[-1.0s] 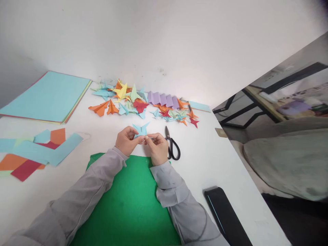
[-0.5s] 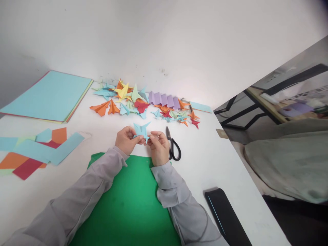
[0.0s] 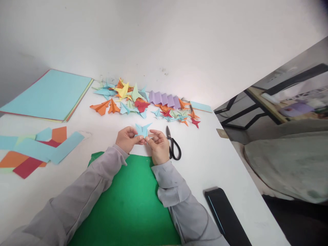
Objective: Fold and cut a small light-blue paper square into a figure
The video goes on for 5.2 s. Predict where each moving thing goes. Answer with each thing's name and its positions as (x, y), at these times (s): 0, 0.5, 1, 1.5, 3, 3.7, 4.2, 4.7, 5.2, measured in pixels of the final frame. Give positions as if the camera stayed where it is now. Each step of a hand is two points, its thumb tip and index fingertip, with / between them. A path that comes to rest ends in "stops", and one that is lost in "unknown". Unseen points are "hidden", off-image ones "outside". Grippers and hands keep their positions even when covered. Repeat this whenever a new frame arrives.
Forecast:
small light-blue origami figure: (143, 131) (142, 130) (144, 132) (142, 130) (145, 136) (145, 134) (146, 138) (141, 133) (140, 133)
left hand: (147, 137)/(136, 134) (145, 135)/(135, 132) (146, 137)/(138, 134) (145, 135)/(136, 132) (143, 132)/(136, 126) (148, 139)/(142, 134) (146, 148)/(149, 135) (146, 139)/(146, 131) (147, 139)/(145, 131)
right hand: (146, 137)/(151, 131) (148, 136)/(149, 130) (144, 138)/(147, 132) (151, 132)/(147, 134) (148, 136)/(152, 143) (147, 138)/(150, 137) (150, 139)/(152, 137) (155, 134)/(155, 129) (148, 136)/(148, 135)

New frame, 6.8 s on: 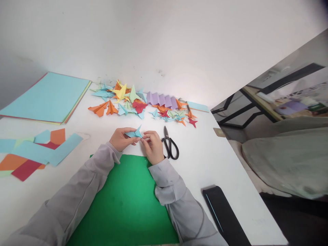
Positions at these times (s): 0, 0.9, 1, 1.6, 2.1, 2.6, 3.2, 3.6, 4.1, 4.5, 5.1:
small light-blue origami figure: (136, 133) (136, 134) (136, 134) (136, 136) (141, 143) (140, 146) (139, 141) (139, 142) (142, 146) (140, 148) (140, 140)
left hand: (143, 141)/(139, 132) (141, 137)/(140, 136) (142, 140)/(140, 137) (141, 141)/(139, 140) (143, 145)/(140, 138) (145, 145)/(138, 140) (141, 135)/(138, 137) (141, 131)/(138, 137) (144, 146)/(140, 141) (145, 147)/(139, 142) (143, 142)/(136, 138)
right hand: (143, 138)/(142, 139) (139, 139)/(140, 140) (140, 139)/(140, 142) (139, 140)/(140, 142) (143, 137)/(143, 142) (143, 138)/(143, 142) (139, 141)/(143, 144) (139, 140)/(144, 144) (144, 139)/(147, 145) (143, 138)/(146, 145) (136, 143)/(141, 150)

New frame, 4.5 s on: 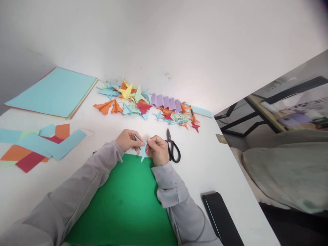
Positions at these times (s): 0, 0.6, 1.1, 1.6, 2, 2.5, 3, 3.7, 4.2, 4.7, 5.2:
small light-blue origami figure: (143, 148) (144, 140) (142, 140) (140, 138) (139, 137) (138, 134) (138, 134) (143, 137) (138, 142) (138, 141) (139, 148)
left hand: (148, 147)/(143, 142) (146, 142)/(140, 138) (146, 141)/(139, 137) (144, 137)/(136, 133) (143, 134)/(136, 132) (141, 130)/(134, 129) (141, 130)/(134, 129) (147, 139)/(142, 133) (147, 135)/(141, 138) (144, 130)/(143, 134) (141, 149)/(135, 149)
right hand: (147, 138)/(149, 145) (140, 143)/(144, 150) (140, 144)/(143, 150) (147, 137)/(143, 149) (144, 138)/(143, 150) (147, 137)/(146, 153) (148, 136)/(147, 147) (143, 139)/(145, 144) (138, 142)/(142, 144) (141, 141)/(143, 145) (139, 152)/(140, 148)

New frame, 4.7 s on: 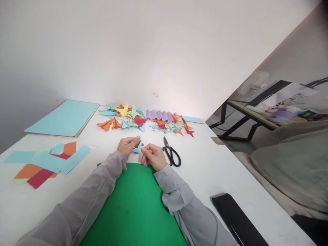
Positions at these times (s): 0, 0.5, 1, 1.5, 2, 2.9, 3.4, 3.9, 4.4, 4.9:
left hand: (142, 139)/(142, 143) (141, 154)/(136, 156) (136, 148)/(137, 147) (140, 157)/(138, 152) (140, 157)/(138, 155) (142, 157)/(138, 156) (142, 157)/(138, 155) (140, 156)/(138, 153) (139, 156)/(142, 153) (141, 154)/(140, 151)
right hand: (141, 148)/(143, 153) (139, 157)/(140, 155) (142, 154)/(143, 155) (142, 154)/(143, 152) (140, 158)/(141, 156) (140, 158)/(141, 154) (139, 157)/(141, 154) (142, 156)/(142, 153) (145, 155)/(145, 152) (144, 154)/(144, 151)

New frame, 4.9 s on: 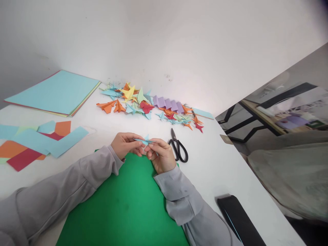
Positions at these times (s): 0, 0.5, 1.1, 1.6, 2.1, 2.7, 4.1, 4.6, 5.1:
left hand: (146, 144)/(144, 140) (143, 145)/(145, 142) (141, 143)/(146, 136) (142, 142)/(145, 139) (135, 138)/(141, 138) (149, 145)/(145, 148) (148, 149)/(145, 147) stops
right hand: (149, 145)/(150, 141) (150, 145)/(150, 142) (151, 144)/(151, 141) (151, 144)/(151, 140) (151, 144)/(151, 141) (146, 148)/(144, 146) (145, 147)/(147, 145) stops

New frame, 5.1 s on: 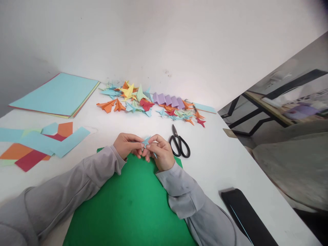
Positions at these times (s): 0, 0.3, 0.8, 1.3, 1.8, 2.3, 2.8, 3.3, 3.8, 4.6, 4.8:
left hand: (149, 147)/(145, 145) (148, 145)/(144, 142) (147, 145)/(145, 142) (147, 145)/(148, 142) (144, 144)/(146, 142) (150, 143)/(146, 142) (151, 143)/(144, 137) (151, 144)/(146, 135) (152, 143)/(145, 148) stops
right hand: (145, 144)/(149, 143) (146, 144)/(149, 143) (146, 144)/(150, 143) (148, 144)/(152, 144) (148, 145)/(149, 142) (149, 148)/(150, 147) (147, 141)/(150, 138) (147, 140)/(150, 138) (150, 138)/(152, 138) (148, 138)/(151, 150) (146, 140)/(148, 149)

